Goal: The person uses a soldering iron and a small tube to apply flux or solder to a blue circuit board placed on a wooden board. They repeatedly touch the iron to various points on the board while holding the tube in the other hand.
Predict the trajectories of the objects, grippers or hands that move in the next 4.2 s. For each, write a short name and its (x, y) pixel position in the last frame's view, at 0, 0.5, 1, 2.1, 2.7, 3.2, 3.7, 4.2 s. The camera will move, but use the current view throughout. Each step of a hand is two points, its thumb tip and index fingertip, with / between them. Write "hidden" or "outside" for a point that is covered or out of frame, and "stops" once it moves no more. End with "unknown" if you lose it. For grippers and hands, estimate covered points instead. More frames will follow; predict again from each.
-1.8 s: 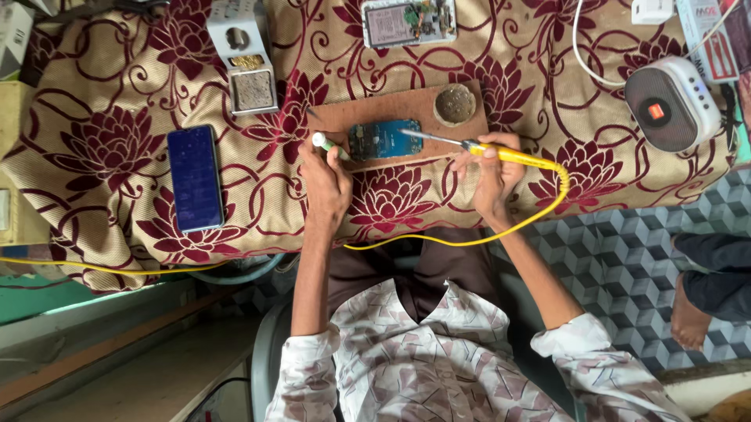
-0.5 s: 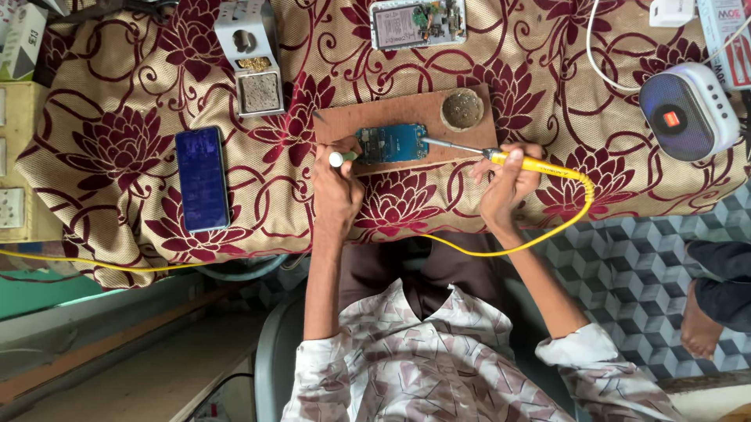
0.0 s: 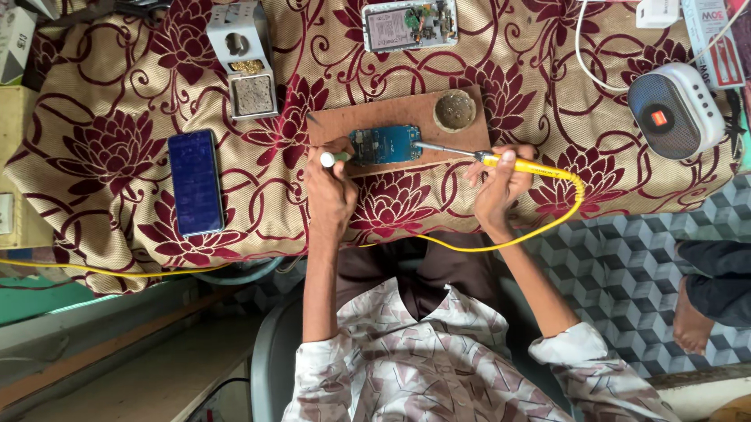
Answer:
yellow soldering iron: (490, 159) (492, 156) (487, 157) (485, 156) (456, 157) (457, 160) (456, 159) (466, 162)
green tube-like tool with white cap: (334, 158) (335, 158) (330, 155) (336, 162) (347, 167) (339, 166) (344, 171) (338, 166)
left hand: (341, 157)/(333, 152) (341, 156)/(342, 150) (335, 152)/(333, 147) (342, 160)/(336, 157) (347, 164)/(349, 161) (341, 167)/(341, 157) (345, 170)/(346, 165) (343, 168)/(339, 159)
right hand: (509, 155)/(500, 154) (507, 156)/(498, 152) (499, 155)/(493, 152) (502, 153)/(492, 149) (465, 156)/(459, 149) (467, 161)/(460, 150) (468, 162)/(461, 150) (479, 168)/(469, 157)

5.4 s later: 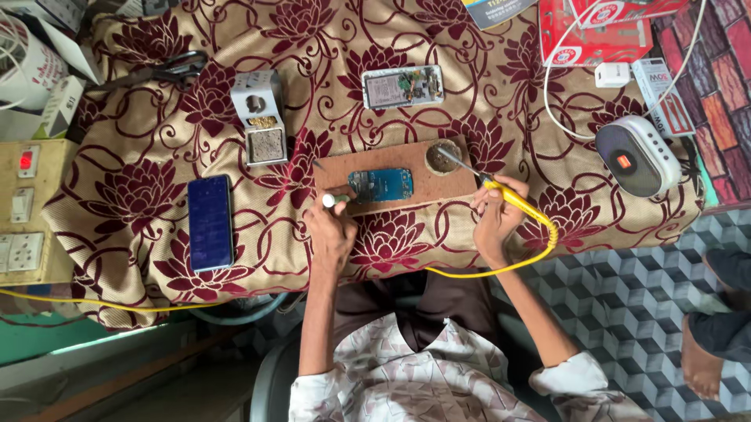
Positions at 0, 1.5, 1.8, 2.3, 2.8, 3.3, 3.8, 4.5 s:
yellow soldering iron: (490, 184) (450, 187) (441, 187) (441, 190) (441, 191) (482, 192) (484, 197) (478, 198)
right hand: (493, 186)/(496, 179) (455, 187)/(452, 181) (445, 191)/(441, 182) (445, 192)/(441, 183) (445, 191)/(441, 185) (491, 191)/(484, 184) (493, 194)/(489, 192) (487, 194)/(482, 192)

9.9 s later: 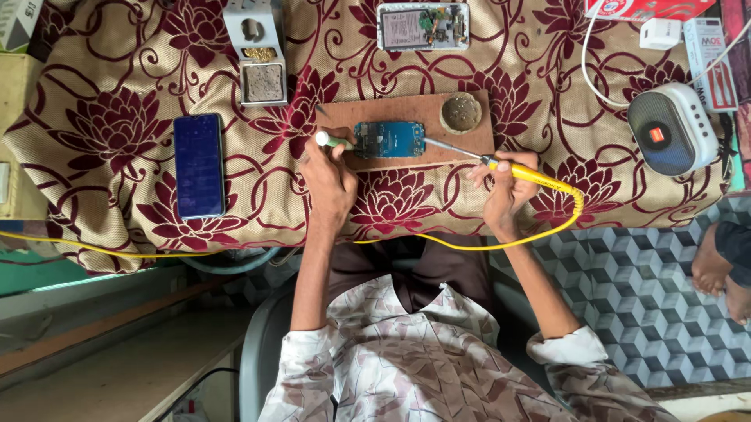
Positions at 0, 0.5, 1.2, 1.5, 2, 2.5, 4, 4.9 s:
yellow soldering iron: (495, 164) (492, 163) (491, 163) (491, 162) (490, 161) (488, 163) (483, 159) (461, 148)
right hand: (504, 164)/(502, 156) (499, 161)/(497, 155) (495, 164)/(497, 155) (499, 163)/(498, 154) (498, 162)/(497, 153) (494, 163)/(495, 155) (488, 160)/(488, 148) (471, 144)/(464, 141)

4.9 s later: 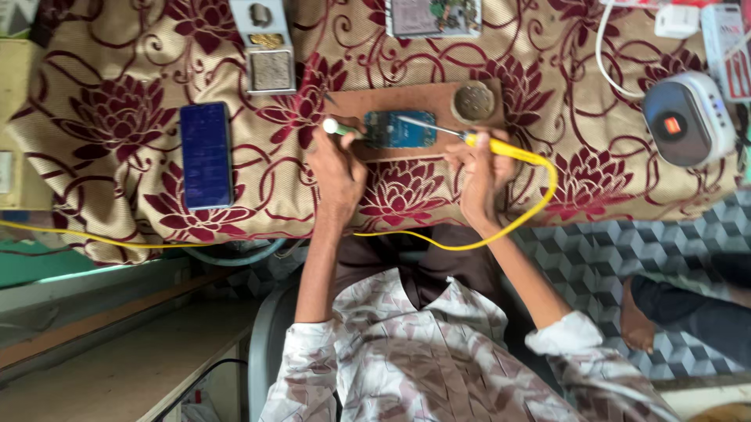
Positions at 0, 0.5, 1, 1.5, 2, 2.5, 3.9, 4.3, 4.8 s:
yellow soldering iron: (473, 140) (467, 145) (532, 145) (514, 155) (510, 155) (510, 157) (517, 150) (508, 153) (507, 155)
green tube-like tool with white cap: (340, 129) (347, 139) (346, 131) (343, 127) (352, 145) (343, 139) (337, 131) stops
right hand: (484, 136)/(476, 132) (480, 145)/(470, 136) (552, 141)/(540, 144) (528, 152)/(519, 146) (523, 153)/(515, 147) (524, 152)/(517, 147) (526, 144)/(521, 142) (517, 150)/(515, 145) (515, 151)/(517, 145)

